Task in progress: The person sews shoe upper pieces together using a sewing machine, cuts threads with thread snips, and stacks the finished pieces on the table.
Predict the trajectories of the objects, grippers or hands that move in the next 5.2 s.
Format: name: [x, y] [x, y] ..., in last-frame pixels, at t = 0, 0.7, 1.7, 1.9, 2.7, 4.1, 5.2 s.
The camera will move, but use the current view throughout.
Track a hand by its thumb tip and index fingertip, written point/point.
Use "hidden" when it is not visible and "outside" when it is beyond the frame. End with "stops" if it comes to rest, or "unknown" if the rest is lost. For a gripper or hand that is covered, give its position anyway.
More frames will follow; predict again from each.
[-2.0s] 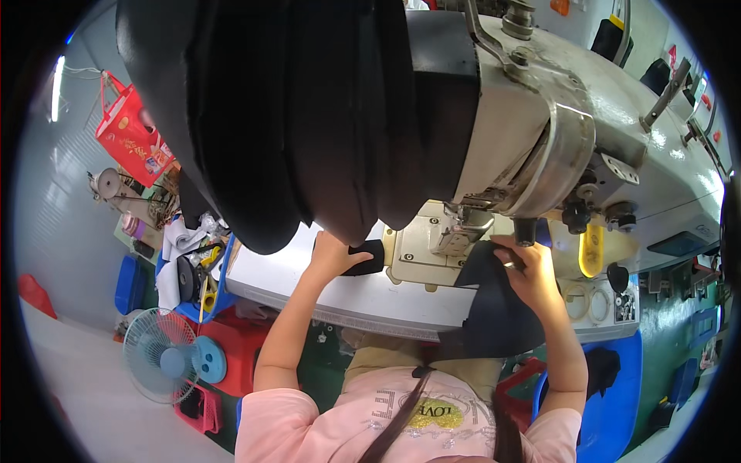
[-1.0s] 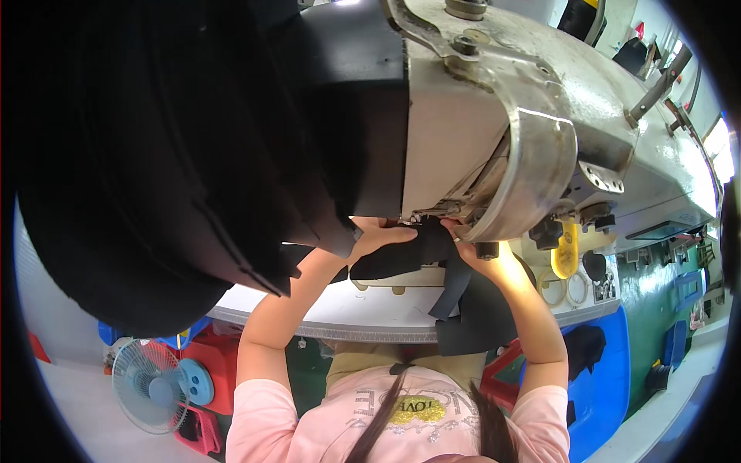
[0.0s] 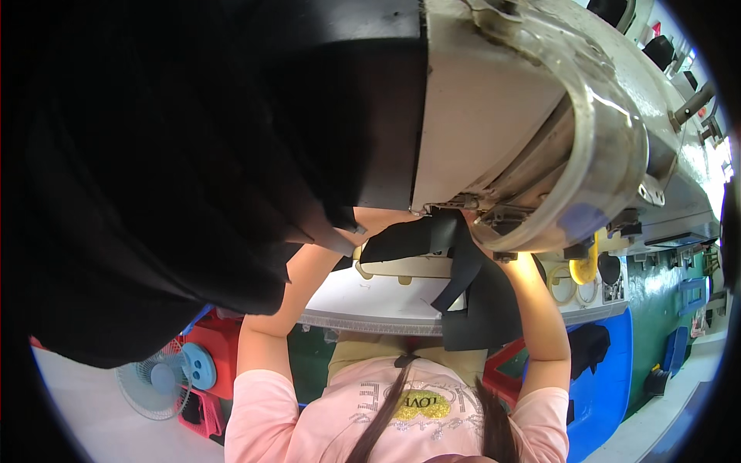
metal thread snips: hidden [460, 284] [473, 296] [442, 290] [453, 267] [456, 277] [470, 283]
large black shoe upper: [464, 262] [464, 251] [455, 263] [448, 248] [450, 234] [452, 232] [457, 228]
small black heel piece: [403, 240] [416, 232] [406, 222] [403, 211] [420, 235] [418, 229] [418, 227]
left hand: [417, 217]/[409, 196] [408, 250]/[414, 247] [394, 234]/[404, 226] [380, 234]/[390, 226] [409, 211]/[402, 197] [415, 204]/[403, 182] [406, 241]/[414, 236]
right hand: [460, 218]/[468, 192] [460, 247]/[450, 242] [468, 272]/[449, 255] [448, 282]/[436, 260] [447, 255]/[449, 224] [465, 265]/[445, 231] [473, 254]/[451, 243]

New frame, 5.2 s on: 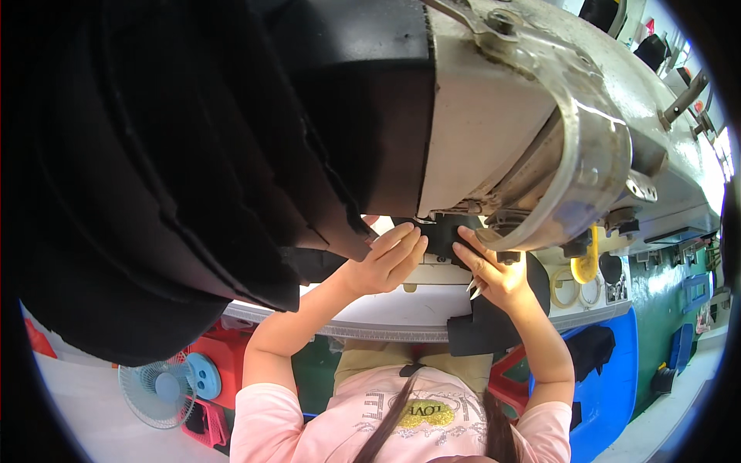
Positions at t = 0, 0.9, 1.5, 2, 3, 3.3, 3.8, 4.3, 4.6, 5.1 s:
metal thread snips: [476, 287] [545, 259] [493, 246] [494, 238] [549, 292] [502, 257] [473, 243] hidden hidden hidden
large black shoe upper: [462, 234] [309, 107] [222, 51] [169, 72] [119, 153] [119, 153] hidden hidden hidden hidden
large black shoe upper: [491, 322] [491, 322] [491, 322] [491, 322] [495, 306] [481, 303] [479, 286] [477, 274] stops
small black heel piece: [315, 265] [315, 265] [315, 265] [315, 265] [315, 265] [332, 267] [349, 266] [411, 256] [414, 248] [411, 249]
left hand: [413, 248]/[420, 243] [367, 189]/[366, 179] [142, 63]/[155, 52] unknown
right hand: [479, 259]/[457, 248] [525, 248]/[526, 240] [483, 253]/[492, 243] [484, 250]/[496, 239] [529, 265]/[530, 264] [490, 247]/[487, 235] [467, 229]/[459, 220] [464, 235]/[457, 221] [456, 234]/[458, 216] [461, 232]/[466, 208]

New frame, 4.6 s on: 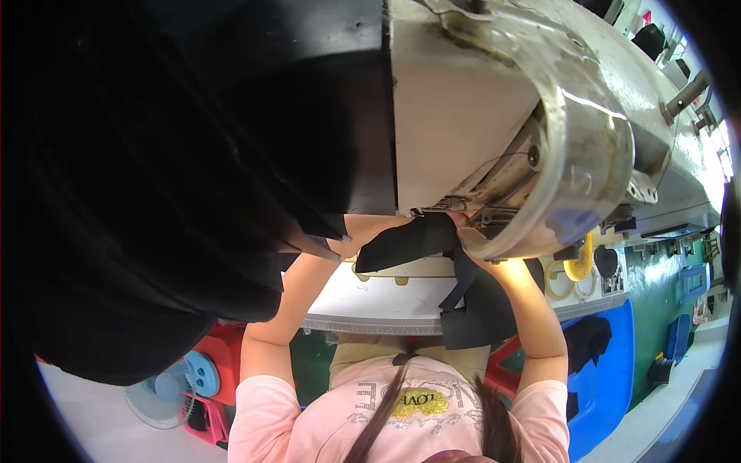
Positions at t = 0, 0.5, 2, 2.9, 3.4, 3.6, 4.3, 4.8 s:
metal thread snips: hidden hidden [451, 263] [442, 274] [449, 273] [451, 273] [463, 273] [447, 271]
large black shoe upper: [465, 266] [466, 265] [456, 256] [450, 237] [427, 240] [436, 233] [447, 240] [440, 238]
small black heel piece: [401, 244] [400, 244] [415, 228] [395, 216] [393, 242] [408, 242] [407, 251] [404, 243]
left hand: [413, 217]/[402, 203] [408, 217]/[396, 203] [407, 236]/[411, 228] [379, 232]/[393, 218] [391, 248]/[391, 235] [402, 234]/[402, 214] [407, 222]/[392, 193] [408, 222]/[396, 194]
right hand: [447, 226]/[450, 207] [453, 223]/[459, 198] [459, 242]/[443, 224] [448, 269]/[441, 250] [450, 238]/[435, 209] [447, 247]/[438, 215] [467, 254]/[449, 230] [455, 250]/[441, 228]

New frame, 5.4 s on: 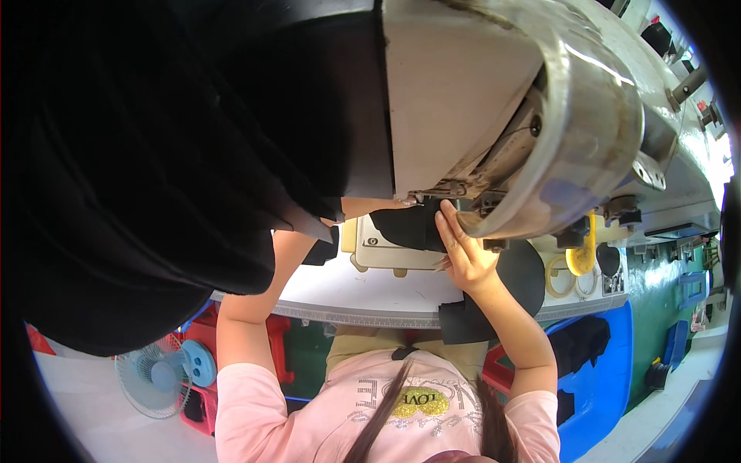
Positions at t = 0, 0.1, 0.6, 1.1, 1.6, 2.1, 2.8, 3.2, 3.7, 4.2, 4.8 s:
metal thread snips: [445, 264] [446, 264] [452, 266] [458, 275] [462, 251] [516, 232] [490, 226] [489, 222] [514, 242] [501, 233] [478, 230]
large black shoe upper: [442, 228] [442, 227] [450, 220] [450, 217] [443, 208] [319, 132] [168, 66] [131, 58] [132, 91] [132, 91] hidden
small black heel piece: [403, 228] [403, 227] [413, 221] [409, 215] [419, 208] hidden hidden hidden hidden hidden hidden
large black shoe upper: [486, 309] [486, 309] [486, 309] [486, 309] [486, 309] [486, 309] [486, 309] [486, 309] [486, 309] [479, 282] [468, 264]
left hand: [406, 208]/[399, 184] [407, 208]/[399, 183] [406, 201]/[400, 176] [401, 231]/[408, 229] [403, 215]/[409, 211] [373, 176]/[373, 162] [135, 68]/[153, 53] unknown
right hand: [452, 240]/[442, 217] [452, 240]/[441, 216] [455, 255]/[444, 223] [460, 260]/[449, 233] [472, 229]/[447, 211] [505, 221]/[499, 211] [477, 243]/[491, 228] [480, 237]/[492, 224] [501, 243]/[508, 241] [488, 228]/[488, 216] [474, 228]/[475, 218]

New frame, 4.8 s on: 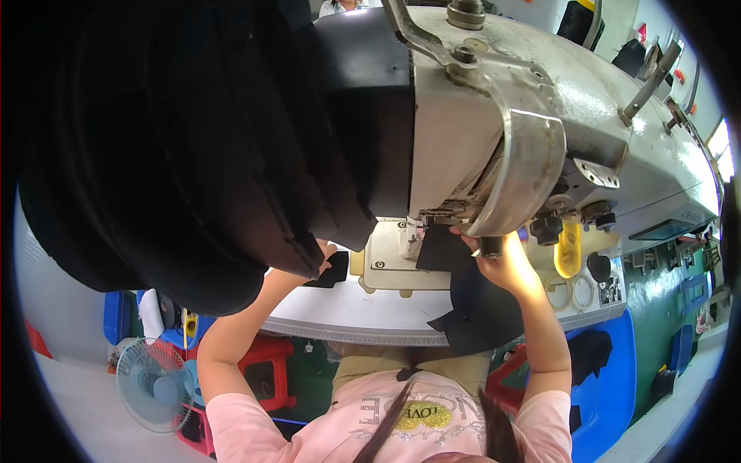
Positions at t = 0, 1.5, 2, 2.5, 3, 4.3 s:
metal thread snips: [477, 251] hidden hidden [448, 284] [454, 287] [442, 308]
large black shoe upper: [469, 281] [465, 274] [459, 268] [450, 244] [454, 253] [438, 282]
small black heel piece: [330, 269] [404, 256] [397, 258] [419, 243] [416, 240] [404, 231]
left hand: [327, 265]/[330, 249] [411, 229]/[405, 218] [414, 226]/[405, 210] [413, 255]/[415, 240] [409, 257]/[416, 253] [392, 240]/[402, 233]
right hand: [473, 250]/[474, 240] [471, 246]/[462, 237] [462, 257]/[466, 235] [454, 257]/[443, 241] [461, 256]/[447, 248] [445, 301]/[430, 274]

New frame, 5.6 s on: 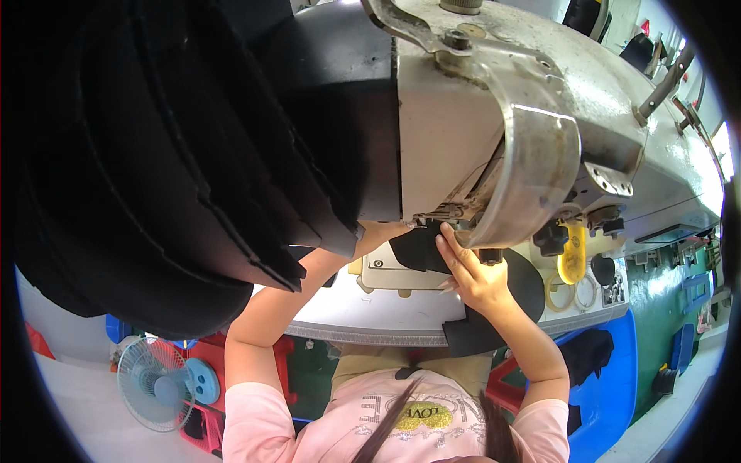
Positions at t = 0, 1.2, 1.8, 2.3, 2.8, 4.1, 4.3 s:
metal thread snips: [449, 287] [457, 299] [467, 292] [479, 244] [498, 266] [486, 239] [484, 245]
large black shoe upper: [445, 249] [447, 244] [453, 242] [445, 218] [395, 210] [125, 81] [130, 73]
left hand: [414, 221]/[406, 205] [410, 246]/[402, 225] [405, 252]/[414, 245] [403, 223]/[407, 214] [390, 172]/[393, 161] unknown
right hand: [457, 273]/[442, 240] [459, 284]/[446, 255] [468, 269]/[451, 254] [482, 237]/[468, 220] [494, 261]/[495, 257] [480, 247]/[489, 241] [481, 247]/[488, 242]

